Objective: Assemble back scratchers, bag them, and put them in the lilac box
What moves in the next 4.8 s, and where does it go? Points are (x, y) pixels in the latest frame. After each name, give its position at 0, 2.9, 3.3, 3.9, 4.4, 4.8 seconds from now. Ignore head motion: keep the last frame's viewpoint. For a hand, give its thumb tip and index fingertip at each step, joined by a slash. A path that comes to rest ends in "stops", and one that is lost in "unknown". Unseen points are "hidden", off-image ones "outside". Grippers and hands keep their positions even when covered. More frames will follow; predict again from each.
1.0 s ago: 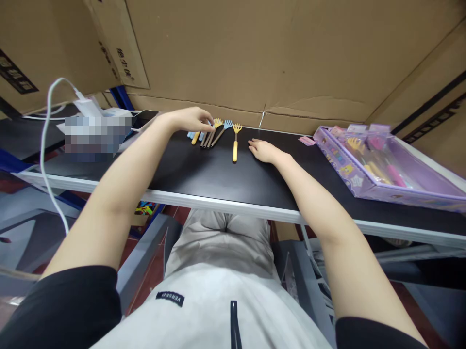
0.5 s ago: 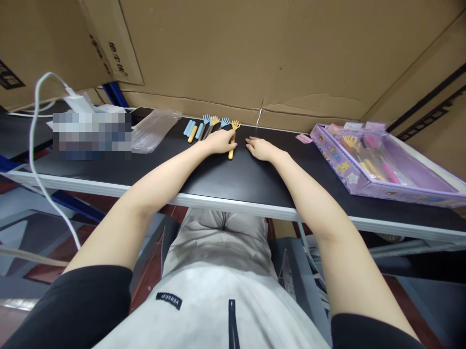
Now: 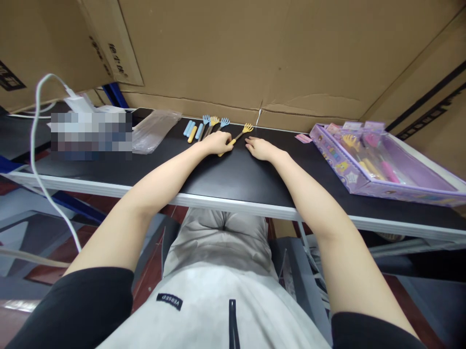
yellow telescopic back scratcher: (235, 140) (237, 140) (238, 141) (235, 136) (233, 128) (234, 127)
left hand: (230, 147)/(230, 145) (119, 133)/(95, 123) (160, 118)/(156, 105) (228, 139)/(229, 143) (221, 129)/(221, 130) (222, 127)/(223, 127)
right hand: (247, 145)/(244, 140) (248, 144)/(243, 136) (252, 139)/(249, 137) (244, 134)/(242, 135) stops

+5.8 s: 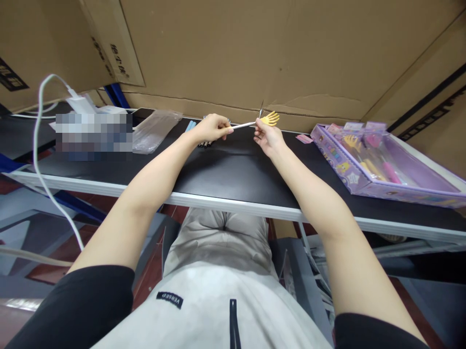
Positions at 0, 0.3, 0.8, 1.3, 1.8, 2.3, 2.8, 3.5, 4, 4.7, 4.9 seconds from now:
yellow telescopic back scratcher: (242, 125) (244, 121) (250, 108) (247, 109) (250, 114) (248, 116) (245, 123) (243, 118) (257, 112) (260, 112) (255, 112)
left hand: (233, 132)/(228, 136) (231, 127)/(229, 132) (220, 112)/(219, 117) (193, 113)/(190, 118) (195, 124)/(193, 126) (206, 123)/(203, 126) (233, 129)/(226, 134) (223, 125)/(220, 130) (209, 118)/(206, 122) (205, 124)/(203, 128) (216, 126)/(212, 131)
right hand: (249, 110)/(255, 122) (254, 107)/(259, 118) (278, 92)/(278, 107) (299, 101)/(302, 108) (301, 98)/(304, 111) (286, 100)/(294, 116) (252, 108)/(265, 122) (256, 103)/(262, 115) (301, 102)/(305, 110) (310, 101)/(313, 105) (279, 94)/(289, 108)

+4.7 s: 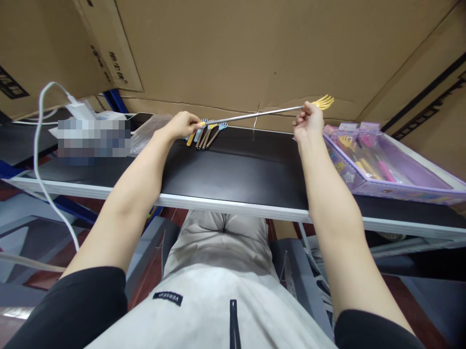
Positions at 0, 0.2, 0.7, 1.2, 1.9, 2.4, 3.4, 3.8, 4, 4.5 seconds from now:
yellow telescopic back scratcher: (256, 114) (252, 115) (240, 124) (245, 111) (252, 114) (244, 119) (240, 140) (243, 141) stops
left hand: (203, 127)/(200, 131) (214, 129)/(210, 134) (223, 131)/(215, 136) (207, 121)/(204, 125) (198, 127)/(194, 129) (232, 133)/(226, 137) (243, 142)/(237, 148) (245, 143)/(241, 139) (246, 143)/(241, 139) (249, 144)/(245, 138)
right hand: (305, 103)/(307, 107) (274, 96)/(285, 110) (245, 111)/(257, 122) (277, 88)/(280, 108) (302, 94)/(304, 108) (246, 98)/(260, 116) (253, 144)/(257, 143) (255, 146)/(254, 147) stops

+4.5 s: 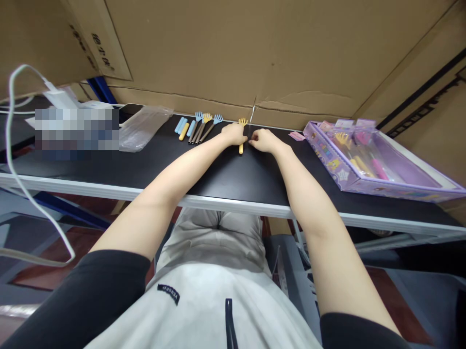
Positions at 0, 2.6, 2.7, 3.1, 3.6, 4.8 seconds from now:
yellow telescopic back scratcher: (242, 137) (253, 137) (253, 138) (253, 139) (252, 135) (252, 135)
clear plastic bag: hidden (149, 125) (150, 123) (154, 114) (183, 113) (224, 105)
left hand: (244, 139)/(241, 133) (139, 120)/(131, 114) (129, 114)/(128, 114) (139, 102)/(136, 101) (178, 103)/(185, 102) (219, 130)/(222, 98)
right hand: (251, 142)/(249, 143) (250, 140)/(247, 139) (250, 139)/(247, 138) (249, 139)/(245, 136) (243, 138)/(238, 131) (240, 103)/(237, 108)

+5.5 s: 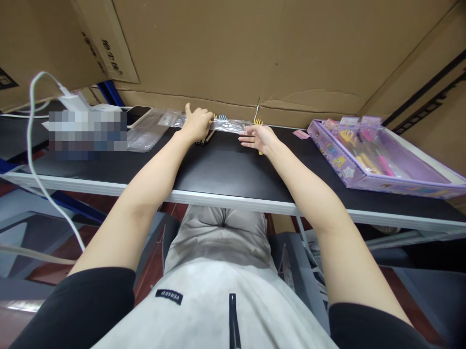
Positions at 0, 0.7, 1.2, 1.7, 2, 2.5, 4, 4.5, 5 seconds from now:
clear plastic bag: (213, 123) (213, 126) (203, 122) (200, 126) (200, 126) (190, 124) (197, 135) (200, 132) (201, 131)
left hand: (209, 123)/(216, 123) (211, 129)/(217, 128) (224, 133)/(232, 131) (227, 136)/(231, 137) (223, 137)/(227, 137) (219, 140)/(225, 134) (226, 141)/(229, 130) stops
right hand: (243, 131)/(242, 129) (239, 134)/(242, 130) (224, 134)/(233, 138) (219, 130)/(238, 141) (224, 134)/(238, 140) (230, 145)/(235, 129) (234, 137)/(236, 134) (228, 137)/(233, 136) (226, 133)/(231, 136)

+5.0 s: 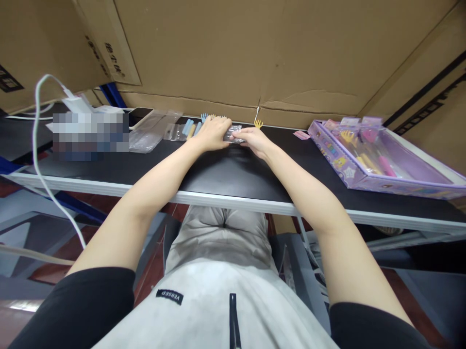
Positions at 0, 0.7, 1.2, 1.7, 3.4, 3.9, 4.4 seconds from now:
yellow telescopic back scratcher: (259, 131) (259, 131) (259, 131) (259, 131) (256, 135) (255, 126) (250, 128)
clear plastic bag: (202, 132) (210, 126) (208, 125) (199, 129) (193, 127) (184, 125) (181, 124)
left hand: (229, 141)/(230, 131) (210, 132)/(211, 119) (211, 136)/(213, 118) (227, 141)/(228, 134) (212, 136)/(213, 133) (206, 135)/(206, 132) (208, 137)/(206, 130)
right hand: (226, 134)/(231, 137) (240, 130)/(240, 132) (240, 131)/(243, 131) (236, 135)/(236, 134) (260, 143)/(265, 140) (267, 132)/(270, 130) (264, 129)/(267, 127)

